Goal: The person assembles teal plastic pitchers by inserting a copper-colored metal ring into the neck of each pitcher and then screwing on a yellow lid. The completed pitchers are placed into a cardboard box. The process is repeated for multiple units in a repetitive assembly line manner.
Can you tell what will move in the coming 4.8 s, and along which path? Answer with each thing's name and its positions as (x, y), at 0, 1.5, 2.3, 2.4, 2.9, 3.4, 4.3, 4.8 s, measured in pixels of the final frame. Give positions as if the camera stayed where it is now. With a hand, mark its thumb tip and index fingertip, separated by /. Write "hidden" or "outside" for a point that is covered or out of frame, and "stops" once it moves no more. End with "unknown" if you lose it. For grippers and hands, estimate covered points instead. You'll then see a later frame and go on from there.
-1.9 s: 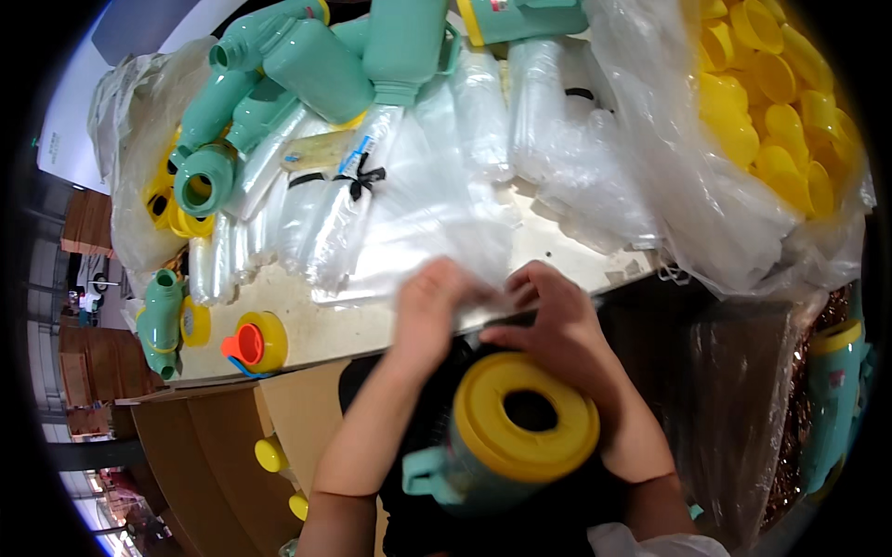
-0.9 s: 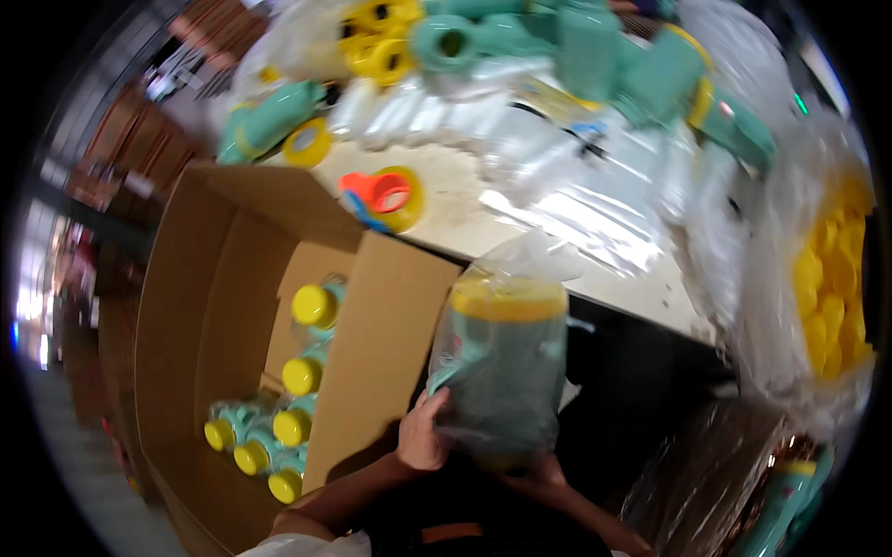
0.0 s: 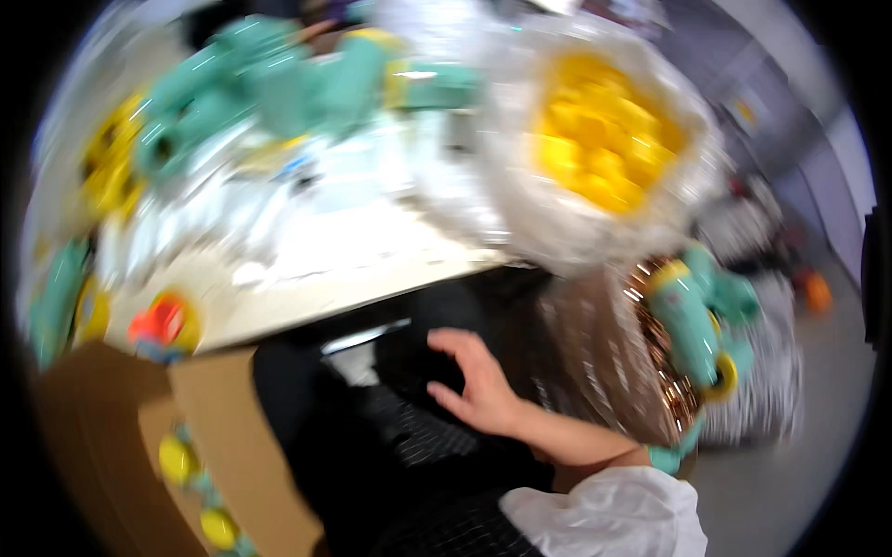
teal pitcher with yellow base: (683, 323) (416, 413) (434, 428) (423, 430) (399, 448) (394, 450) (413, 456) (498, 369)
copper metal ring: hidden hidden hidden (650, 260) (382, 395) (370, 416) (410, 439) (509, 361)
left hand: (226, 555)/(211, 551) (317, 342)/(319, 330) (395, 366)/(387, 336) (389, 363)/(383, 334) (363, 396)/(364, 358) (363, 427)/(338, 388) (364, 423)/(379, 396) (336, 399)/(339, 384)
right hand: (453, 386)/(452, 344) (665, 316)/(667, 320) (650, 295)/(653, 294) (640, 285)/(644, 281) (414, 399)/(421, 386) (399, 405)/(401, 383) (411, 393)/(412, 389) (491, 400)/(508, 334)

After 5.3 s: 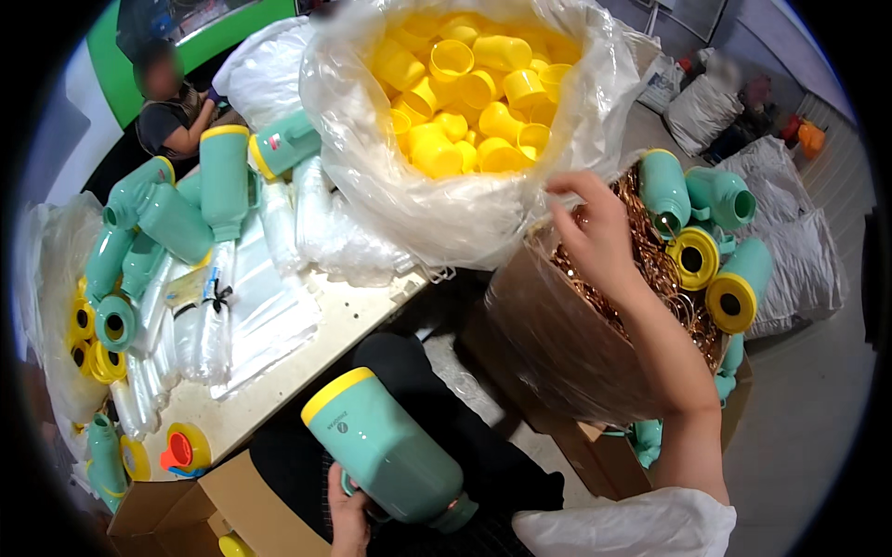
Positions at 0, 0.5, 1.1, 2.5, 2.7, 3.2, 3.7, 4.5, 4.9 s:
teal pitcher with yellow base: (387, 448) (306, 445) (370, 438) (362, 450) (357, 459) outside (249, 511) hidden hidden
teal pitcher with yellow base: (116, 322) (116, 322) (116, 322) (116, 322) (116, 322) (116, 322) (116, 322) (322, 492) (348, 487)
yellow lid: hidden (386, 225) hidden (334, 512) outside outside (250, 516) (209, 513) (209, 513)
copper metal ring: (446, 510) (378, 486) (340, 494) hidden hidden hidden hidden hidden hidden
clear plastic bag: hidden hidden hidden (345, 359) (365, 428) outside (255, 511) hidden hidden
left hand: (367, 489)/(352, 460) (308, 476)/(294, 459) (364, 498)/(335, 463) (316, 413)/(297, 400) (357, 508)/(317, 486) outside (237, 515)/(253, 523) (213, 472)/(210, 445) (262, 440)/(284, 407)
right hand: (553, 203)/(550, 193) (437, 222)/(420, 201) (370, 408)/(344, 374) (451, 333)/(446, 335) (428, 476)/(417, 447) outside (150, 368)/(149, 322) (260, 428)/(238, 401) (595, 246)/(601, 254)

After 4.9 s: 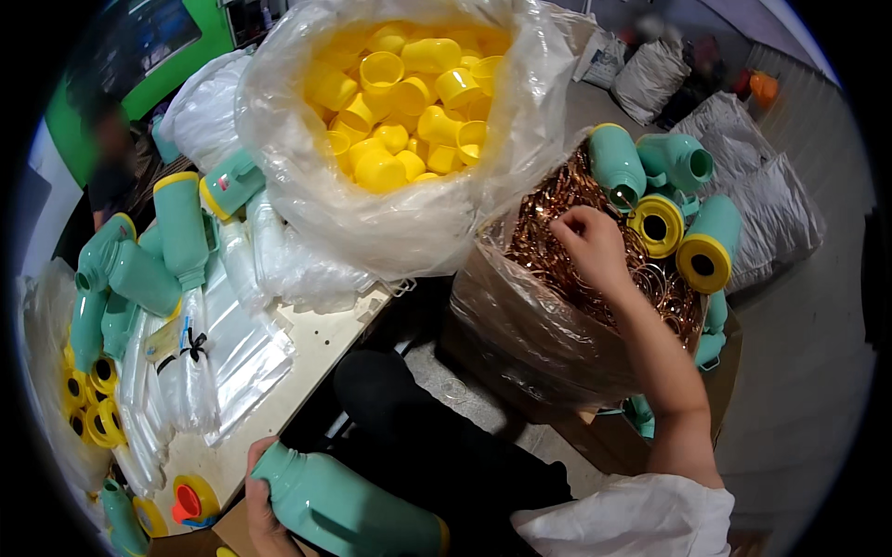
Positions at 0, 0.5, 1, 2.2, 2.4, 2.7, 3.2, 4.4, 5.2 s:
teal pitcher with yellow base: (348, 508) (363, 501) (340, 513) (356, 508) (360, 508) (365, 508) (360, 500) (294, 471) (374, 454)
copper metal ring: hidden hidden (283, 395) (316, 489) (323, 495) (332, 496) (326, 485) (378, 493) hidden
left hand: (256, 476)/(273, 441) (289, 472)/(286, 447) (250, 503)/(258, 448) (319, 504)/(284, 482) (328, 510)/(292, 485) (318, 512)/(298, 486) (300, 475)/(300, 459) (281, 509)/(261, 496) (254, 374)/(252, 376)
right hand: (546, 229)/(554, 235) (535, 229)/(541, 223) (308, 388)/(295, 377) (323, 467)/(312, 462) (330, 472)/(319, 463) (341, 465)/(330, 458) (305, 452)/(289, 443) (402, 506)/(379, 483) (384, 431)/(329, 377)

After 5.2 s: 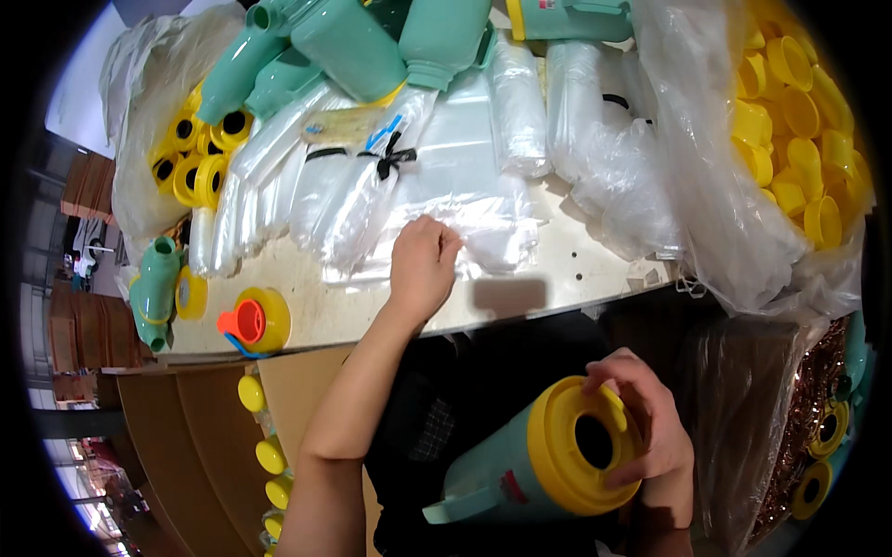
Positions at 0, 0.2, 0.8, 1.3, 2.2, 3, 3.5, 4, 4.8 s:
teal pitcher with yellow base: (544, 457) (546, 456) (546, 456) (454, 421) (298, 480) hidden hidden hidden (269, 489)
teal pitcher with yellow base: (348, 46) (348, 46) (348, 46) (348, 46) (348, 46) (406, 320) (428, 457) (478, 469) (465, 487)
yellow lid: hidden hidden hidden hidden (295, 480) hidden hidden hidden (258, 494)
clear plastic bag: (460, 209) (478, 199) (584, 315) (427, 420) (293, 478) hidden hidden hidden (243, 523)
left hand: (456, 238)/(451, 239) (423, 203)/(435, 219) (493, 375)/(486, 375) (415, 495)/(376, 470) (320, 486)/(321, 483) (261, 362)/(254, 305) (325, 434)/(361, 351) (440, 442)/(466, 370) (443, 432)/(437, 355)
right hand: (599, 471)/(596, 362) (558, 348)/(555, 314) (652, 286)/(654, 289) (495, 496)/(499, 461) (384, 296)/(390, 256) (439, 362)/(411, 301) (780, 289)/(774, 283) (813, 348)/(809, 361) (498, 440)/(491, 432)

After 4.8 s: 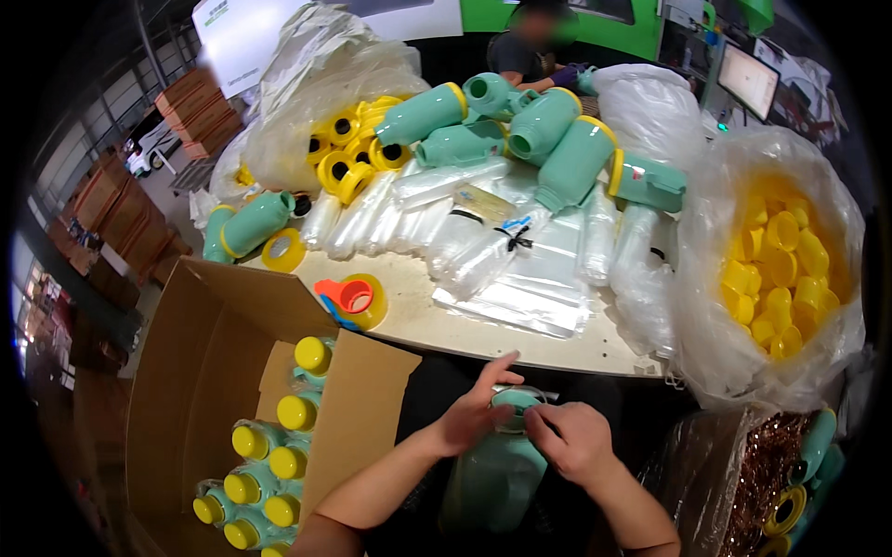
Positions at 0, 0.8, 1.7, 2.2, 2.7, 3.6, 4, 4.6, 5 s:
teal pitcher with yellow base: (499, 466) (490, 464) (504, 457) (512, 413) (493, 376) (586, 445) (566, 447) stops
copper metal ring: (519, 404) (494, 435) (509, 432) (502, 481) (521, 445) hidden hidden hidden hidden
clear plastic bag: hidden hidden hidden hidden hidden hidden (515, 280) (563, 316) (591, 388)
left hand: (512, 405)/(513, 363) (481, 437)/(484, 403) (486, 390)/(495, 382) (483, 438)/(490, 418) (474, 414)/(467, 388) (575, 354)/(575, 348) (495, 254)/(496, 262) (560, 345)/(561, 358) (541, 396)/(541, 368)
right hand: (539, 428)/(540, 417) (521, 440)/(535, 426) (530, 412)/(532, 384) (654, 452)/(670, 435) (746, 341)/(769, 325) (620, 458)/(622, 397) (581, 359)/(580, 359) (586, 374)/(588, 365) (656, 413)/(649, 413)

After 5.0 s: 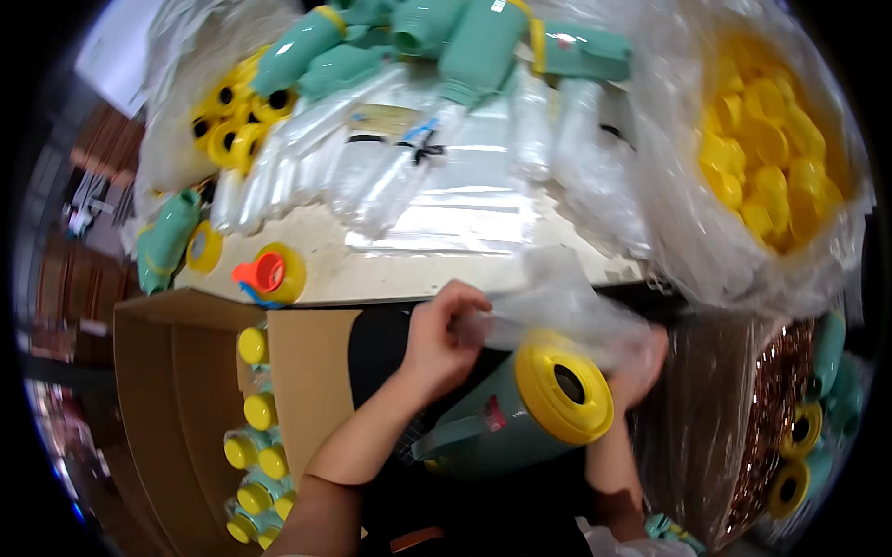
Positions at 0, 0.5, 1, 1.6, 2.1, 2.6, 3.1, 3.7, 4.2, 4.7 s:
teal pitcher with yellow base: (523, 407) (416, 427) (199, 409) (258, 391) (235, 393) (235, 393) (235, 393) (235, 393) hidden hidden
teal pitcher with yellow base: (482, 49) (482, 49) (482, 49) (482, 49) (482, 49) (482, 49) (482, 49) (500, 46) (488, 408) (469, 442)
yellow lid: hidden hidden (321, 422) (258, 390) (225, 369) (262, 371) (235, 400) (210, 382) hidden hidden
clear plastic bag: (557, 313) (438, 393) (195, 401) (260, 394) (248, 401) (248, 401) hidden hidden hidden hidden
left hand: (488, 344)/(479, 311) (424, 479)/(409, 457) (270, 468)/(253, 459) (276, 412)/(284, 411) (214, 406)/(203, 401) (273, 379)/(257, 363) (238, 418)/(213, 397) (274, 377)/(245, 344) (417, 343)/(451, 332) (411, 395)/(433, 318)
right hand: (644, 334)/(635, 335) (465, 473)/(470, 413) (273, 465)/(244, 387) (424, 291)/(429, 259) (419, 191)/(421, 154) (519, 269)/(523, 238) (441, 248)/(435, 217) (474, 60)/(519, 65) (525, 372)/(504, 333) (758, 376)/(761, 379)

